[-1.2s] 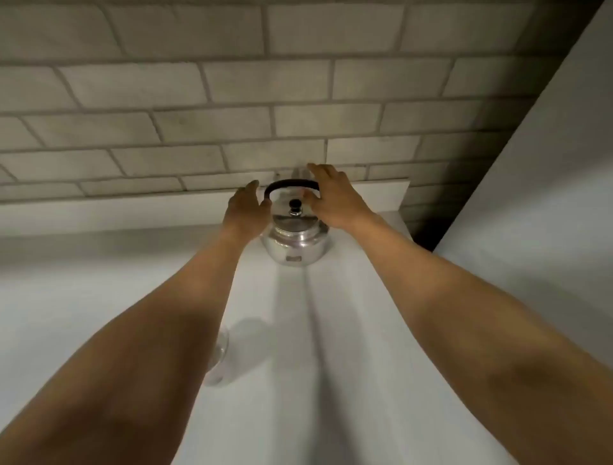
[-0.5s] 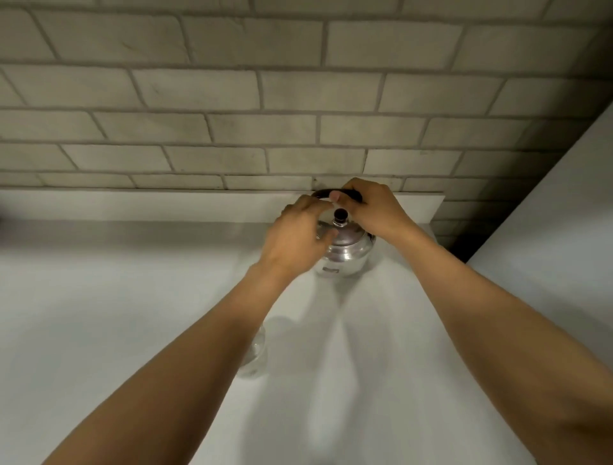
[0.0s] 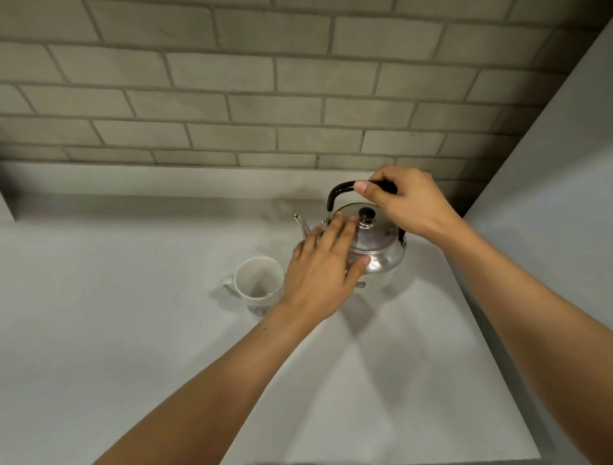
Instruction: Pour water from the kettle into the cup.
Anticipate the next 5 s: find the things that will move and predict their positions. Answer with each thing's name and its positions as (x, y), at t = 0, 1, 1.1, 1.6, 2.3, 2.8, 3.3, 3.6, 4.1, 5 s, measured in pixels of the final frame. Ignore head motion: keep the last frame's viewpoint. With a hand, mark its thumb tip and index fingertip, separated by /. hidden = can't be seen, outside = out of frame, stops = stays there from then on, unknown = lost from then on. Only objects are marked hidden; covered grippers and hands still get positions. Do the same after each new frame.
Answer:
silver kettle with black handle: (364, 242) (357, 263) (357, 263) (362, 255) (371, 250) (379, 244) (380, 240) (380, 239) (375, 239) (366, 252)
left hand: (366, 255)/(351, 215) (349, 276)/(327, 239) (348, 274)/(327, 237) (347, 267)/(325, 233) (354, 263)/(331, 230) (359, 259)/(334, 225) (359, 254)/(334, 220) (358, 253)/(335, 219) (351, 253)/(328, 220) (348, 265)/(326, 230)
right hand: (357, 181)/(366, 194) (300, 215)/(302, 213) (295, 217)/(296, 214) (281, 217)/(286, 217) (278, 217)/(287, 214) (280, 213)/(290, 209) (277, 211)/(291, 210) (275, 212)/(289, 210) (270, 213)/(284, 208) (276, 214)/(288, 214)

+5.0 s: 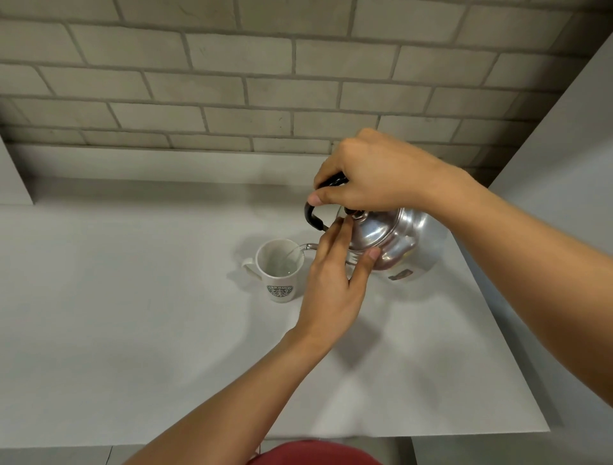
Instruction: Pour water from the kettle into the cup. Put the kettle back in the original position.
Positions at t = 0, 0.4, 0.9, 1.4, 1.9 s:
silver kettle with black handle: (388, 233) (387, 251) (395, 246) (368, 202) (347, 191)
left hand: (372, 244)/(349, 211) (375, 260)/(361, 240) (363, 210)/(363, 204) (338, 171)/(336, 176) (323, 165)/(320, 171)
right hand: (305, 194)/(314, 194) (367, 190)/(363, 185) (402, 195)/(395, 188) (397, 169)/(395, 172) (372, 164)/(370, 167)

